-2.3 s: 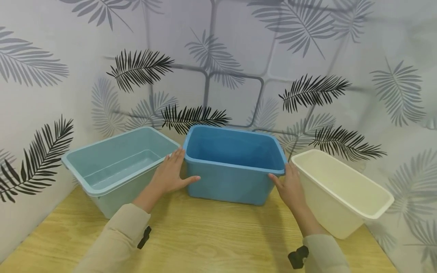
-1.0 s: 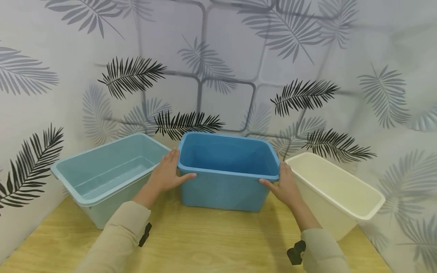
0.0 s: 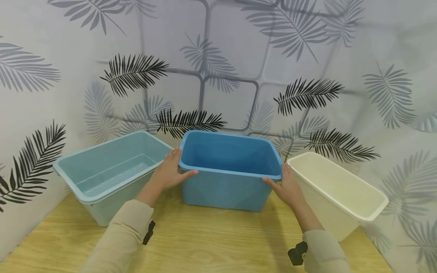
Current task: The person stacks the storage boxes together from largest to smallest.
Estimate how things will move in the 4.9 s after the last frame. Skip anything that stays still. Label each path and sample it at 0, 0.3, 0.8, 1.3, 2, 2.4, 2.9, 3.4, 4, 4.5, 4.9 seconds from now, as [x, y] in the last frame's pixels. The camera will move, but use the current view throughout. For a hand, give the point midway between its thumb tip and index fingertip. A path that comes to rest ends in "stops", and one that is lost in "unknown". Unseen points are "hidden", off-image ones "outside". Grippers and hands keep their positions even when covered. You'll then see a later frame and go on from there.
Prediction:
blue plastic storage box: [230, 171] [230, 171] [230, 172] [230, 173] [229, 175] [229, 175] [230, 177] stops
left hand: [192, 157] [192, 158] [192, 159] [192, 161] [191, 162] [191, 164] stops
right hand: [270, 167] [270, 168] [270, 169] [271, 171] [270, 172] [271, 173] [272, 174] [272, 175] stops

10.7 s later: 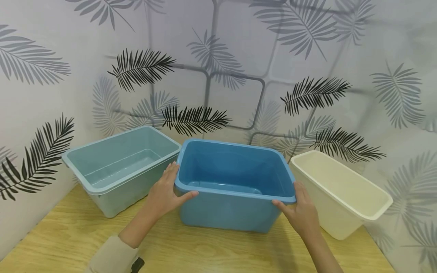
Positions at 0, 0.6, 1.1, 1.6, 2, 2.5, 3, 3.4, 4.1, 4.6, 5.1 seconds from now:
blue plastic storage box: [234, 186] [234, 187] [233, 187] [233, 189] [233, 189] [233, 190] [233, 192] stops
left hand: [191, 174] [191, 175] [190, 176] [189, 178] [189, 179] [189, 180] [189, 181] [188, 183] [188, 185] [187, 184] [183, 184]
right hand: [279, 187] [279, 188] [280, 189] [280, 192] [280, 193] [281, 194] [281, 196] [282, 197] stops

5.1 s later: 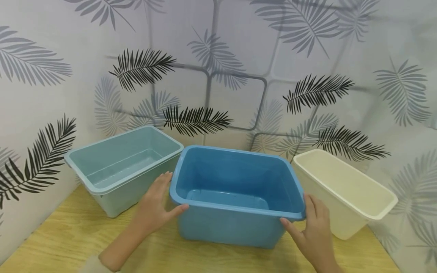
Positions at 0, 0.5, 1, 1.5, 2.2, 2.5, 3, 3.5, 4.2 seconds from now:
left hand: [185, 184] [172, 186] [155, 190] [139, 187] [132, 183] [133, 184] [128, 185] [125, 185] [113, 189]
right hand: [287, 199] [263, 196] [223, 194] [193, 190] [150, 199] [146, 192] [143, 180] [145, 179] [152, 179]

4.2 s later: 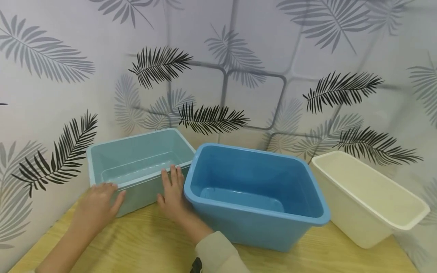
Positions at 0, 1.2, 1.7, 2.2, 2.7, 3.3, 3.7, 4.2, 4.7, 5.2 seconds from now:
pale teal plastic storage box: [139, 170] [137, 173] [135, 175] [134, 175] [133, 176] [128, 182] [123, 183] [120, 172] [116, 160] [119, 142]
left hand: [130, 186] [113, 184] [105, 184] [119, 185] [113, 187] [104, 193] [97, 191] [91, 181] [90, 165] [84, 148]
right hand: [167, 178] [158, 188] [150, 194] [165, 184] [171, 182] [167, 191] [166, 189] [166, 183] [166, 174] [175, 156]

